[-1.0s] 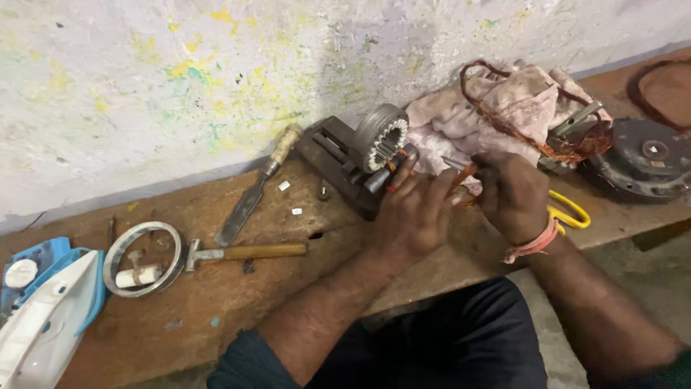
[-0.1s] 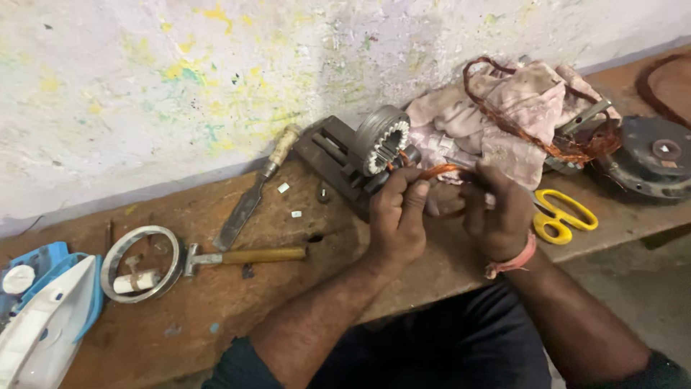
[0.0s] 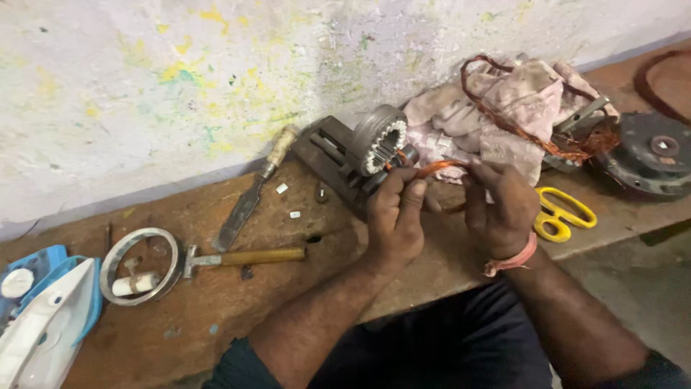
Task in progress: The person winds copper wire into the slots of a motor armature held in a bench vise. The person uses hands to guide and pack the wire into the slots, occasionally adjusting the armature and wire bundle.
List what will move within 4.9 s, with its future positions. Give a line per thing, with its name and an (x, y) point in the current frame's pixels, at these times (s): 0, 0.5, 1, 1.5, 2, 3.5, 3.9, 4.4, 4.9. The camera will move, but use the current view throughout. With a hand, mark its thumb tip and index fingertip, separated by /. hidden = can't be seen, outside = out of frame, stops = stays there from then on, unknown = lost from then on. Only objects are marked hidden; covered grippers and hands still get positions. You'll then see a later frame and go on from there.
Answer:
small copper wire coil bundle: (443, 184) (413, 167) (399, 173) (404, 180) (388, 181) (395, 187) (398, 177) stops
left hand: (420, 181)/(429, 180) (399, 178)/(400, 150) (330, 146)/(335, 127) (370, 149)/(386, 140) (373, 148)/(387, 135) (370, 150)/(392, 142) (371, 152)/(392, 137) (368, 155)/(389, 139) (369, 153)/(389, 145)
right hand: (469, 174)/(473, 162) (432, 158)/(432, 152) (415, 154)/(423, 153) (413, 156)/(427, 162) (394, 154)/(413, 162) (396, 150)/(408, 154) (415, 178)/(420, 170) (431, 186)/(429, 169) (407, 164)/(406, 150)

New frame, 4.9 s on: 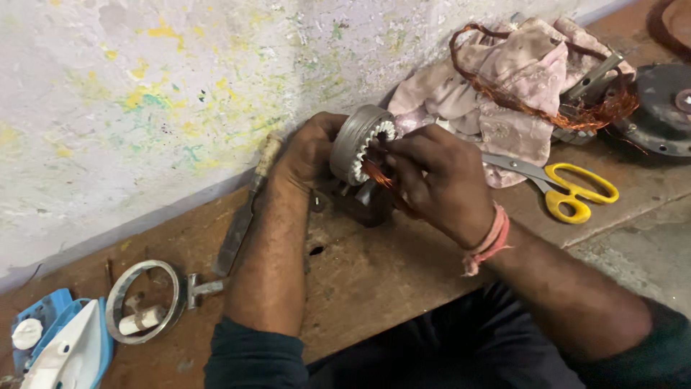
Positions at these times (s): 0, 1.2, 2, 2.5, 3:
right hand: (394, 161)/(390, 146) (391, 161)/(386, 148) (381, 158)/(381, 150) (377, 148)/(404, 137) (373, 143)/(401, 123)

